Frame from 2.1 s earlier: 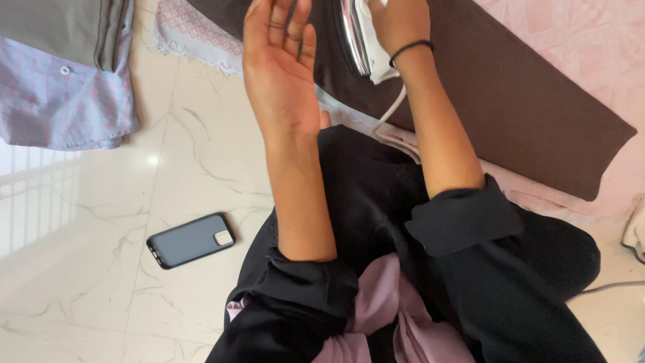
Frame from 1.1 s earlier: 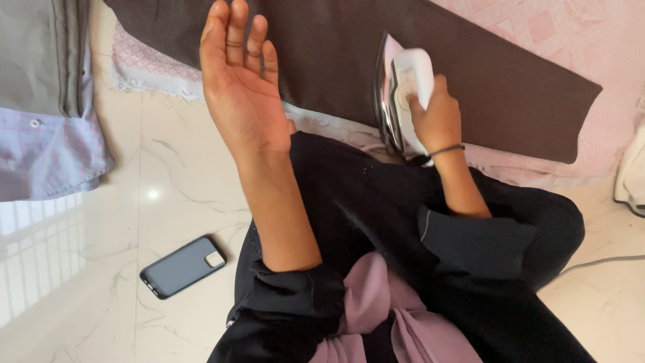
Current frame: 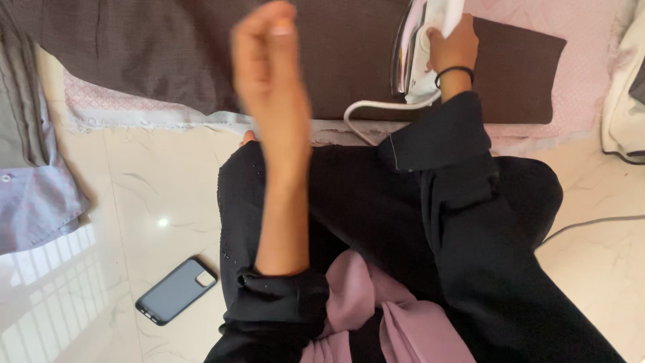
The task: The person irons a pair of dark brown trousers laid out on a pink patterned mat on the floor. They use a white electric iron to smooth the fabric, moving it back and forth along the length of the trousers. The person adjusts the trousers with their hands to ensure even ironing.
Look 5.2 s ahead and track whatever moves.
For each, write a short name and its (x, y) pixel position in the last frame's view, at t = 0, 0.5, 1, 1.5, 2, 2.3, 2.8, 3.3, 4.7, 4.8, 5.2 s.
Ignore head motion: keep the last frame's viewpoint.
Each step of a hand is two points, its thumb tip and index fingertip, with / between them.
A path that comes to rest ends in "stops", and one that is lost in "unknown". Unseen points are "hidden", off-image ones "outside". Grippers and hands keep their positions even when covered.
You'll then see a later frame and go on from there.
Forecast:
white electric iron: (425, 45) (410, 46) (424, 48) (471, 40) (494, 50) (451, 76) (490, 99) (458, 102) (273, 89) (269, 94) (211, 2)
left hand: (291, 47)/(287, 28) (481, 156)/(461, 151) outside/(470, 353) (490, 348)/(499, 342) (468, 352)/(464, 340) outside outside outside (80, 17)/outside (76, 28)/(84, 2) (135, 1)/outside
right hand: (430, 32)/(449, 27) (419, 36)/(438, 32) (437, 24)/(451, 31) (505, 23)/(494, 58) (534, 20)/(526, 45) (478, 48)/(482, 78) (524, 74)/(531, 102) (489, 78)/(499, 107) (295, 116)/(287, 60) (294, 118)/(283, 70) (227, 8)/outside

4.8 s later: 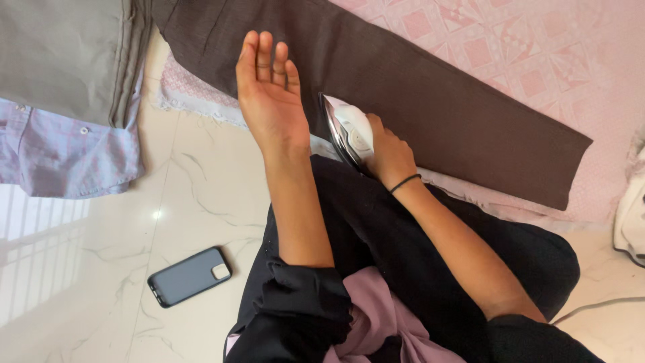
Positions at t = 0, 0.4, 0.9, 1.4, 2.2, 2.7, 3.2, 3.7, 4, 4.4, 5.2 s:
white electric iron: (350, 131) (323, 45) (376, 131) (398, 85) (449, 101) (489, 137) (514, 162) (535, 156) (546, 167) (547, 165) (498, 153)
left hand: (245, 52)/(255, 33) (299, 43)/(312, 27) (328, 43)/(341, 30) (389, 65)/(391, 60) (393, 66)/(392, 60) (408, 73)/(400, 63) (407, 73)/(402, 65) (413, 77)/(408, 69) (420, 79)/(414, 70) (407, 69)/(404, 65) (392, 71)/(370, 80)
right hand: (365, 157)/(369, 114) (334, 52)/(339, 13) (386, 155)/(398, 119) (398, 103)/(424, 69) (444, 118)/(478, 90) (479, 150)/(516, 131) (502, 173)/(546, 160) (528, 164)/(569, 157) (546, 172)/(576, 172) (546, 165)/(572, 167) (484, 162)/(532, 148)

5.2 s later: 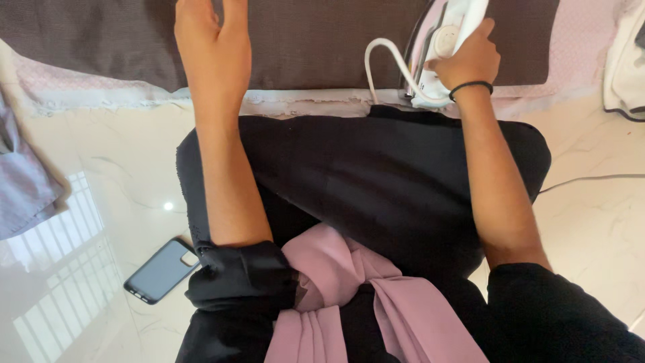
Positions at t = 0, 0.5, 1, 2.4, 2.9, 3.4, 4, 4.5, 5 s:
white electric iron: (443, 46) (381, 34) (332, 13) hidden (260, 76) (338, 5) (383, 20) (412, 58) (454, 28)
left hand: outside/(220, 7) outside/(215, 34) (192, 2)/(193, 31) outside/(15, 45) (98, 5)/(89, 6) (269, 52)/(244, 21) (289, 67)/(270, 34) (297, 75)/(278, 43) (296, 77)/(278, 49)
right hand: (431, 63)/(480, 27) (392, 60)/(409, 4) (338, 24)/outside unknown

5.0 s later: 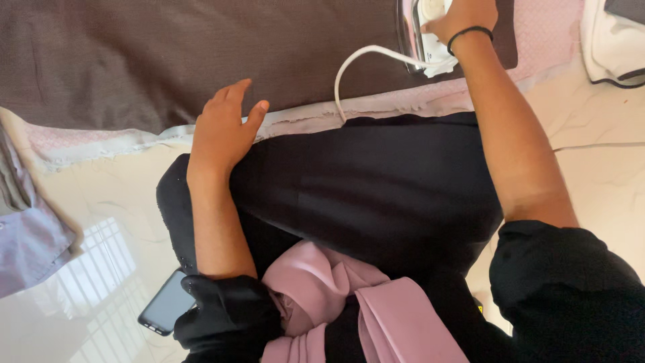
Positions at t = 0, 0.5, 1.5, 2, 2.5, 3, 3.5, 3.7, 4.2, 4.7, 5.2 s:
white electric iron: (427, 25) (478, 35) (466, 30) (415, 29) (374, 64) (375, 55) (342, 81) (336, 83) (336, 84) (297, 65) (269, 70)
left hand: (265, 103)/(246, 79) (267, 102)/(248, 80) (264, 106)/(246, 81) (264, 108)/(245, 84) (255, 108)/(237, 91) (263, 110)/(245, 100) (274, 115)/(258, 105) (277, 118)/(260, 107) (279, 120)/(261, 108) (281, 118)/(264, 108) (287, 121)/(269, 112)
right hand: (425, 29)/(453, 15) (475, 32)/(503, 26) (460, 46)/(499, 13) (413, 41)/(443, 8) (387, 87)/(400, 41) (380, 86)/(401, 52) (370, 97)/(368, 70) (363, 100)/(372, 70) (363, 99)/(380, 70) (345, 74)/(356, 36) (325, 76)/(322, 48)

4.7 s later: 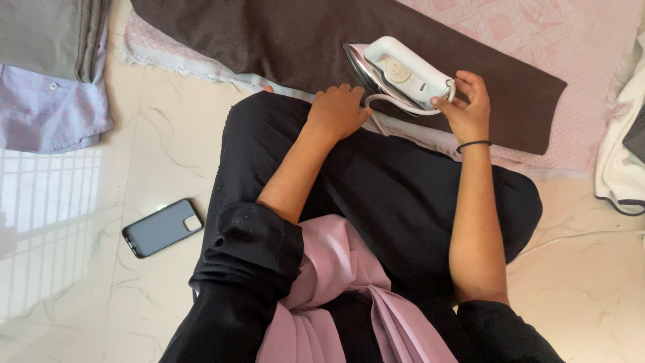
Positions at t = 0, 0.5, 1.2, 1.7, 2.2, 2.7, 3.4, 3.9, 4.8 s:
white electric iron: (397, 77) (376, 69) (297, 42) (270, 48) (283, 28) (335, 70) (389, 73) (399, 37) (462, 70)
left hand: (369, 112)/(356, 97) (372, 117)/(359, 103) (350, 98)/(332, 80) (319, 41)/(295, 13) (313, 40)/(298, 18) (286, 28)/(289, 16) (294, 30)/(302, 21) (306, 33)/(314, 30) (314, 39)/(320, 35)
right hand: (434, 102)/(457, 76) (421, 95)/(430, 72) (339, 72)/(337, 55) (303, 90)/(304, 81) (318, 59)/(315, 38) (357, 103)/(370, 80) (417, 105)/(430, 92) (415, 73)/(433, 64) (455, 99)/(480, 104)

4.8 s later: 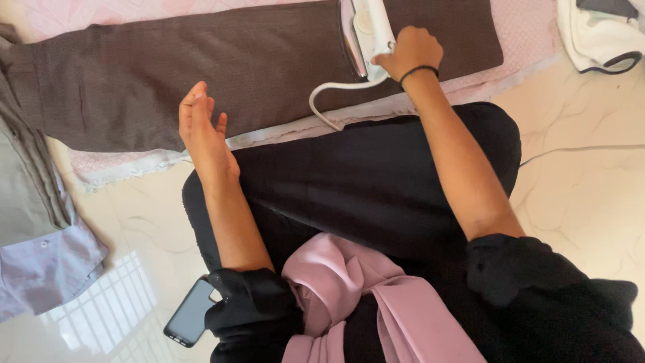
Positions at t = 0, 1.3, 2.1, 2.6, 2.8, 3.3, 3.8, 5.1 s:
white electric iron: (366, 32) (441, 31) (438, 33) (371, 33) (360, 49) (309, 51) (296, 96) (248, 88)
left hand: (199, 93)/(206, 85) (204, 95)/(209, 87) (211, 95)/(217, 87) (207, 96)/(215, 89) (204, 96)/(211, 88) (192, 91)/(201, 85) (176, 102)/(183, 91) (106, 151)/(109, 142)
right hand: (375, 62)/(401, 52) (425, 50)/(443, 51) (429, 52)/(467, 29) (374, 53)/(394, 12) (373, 79)/(381, 38) (339, 71)/(341, 39) (336, 94)/(328, 69) (290, 78)/(275, 52)

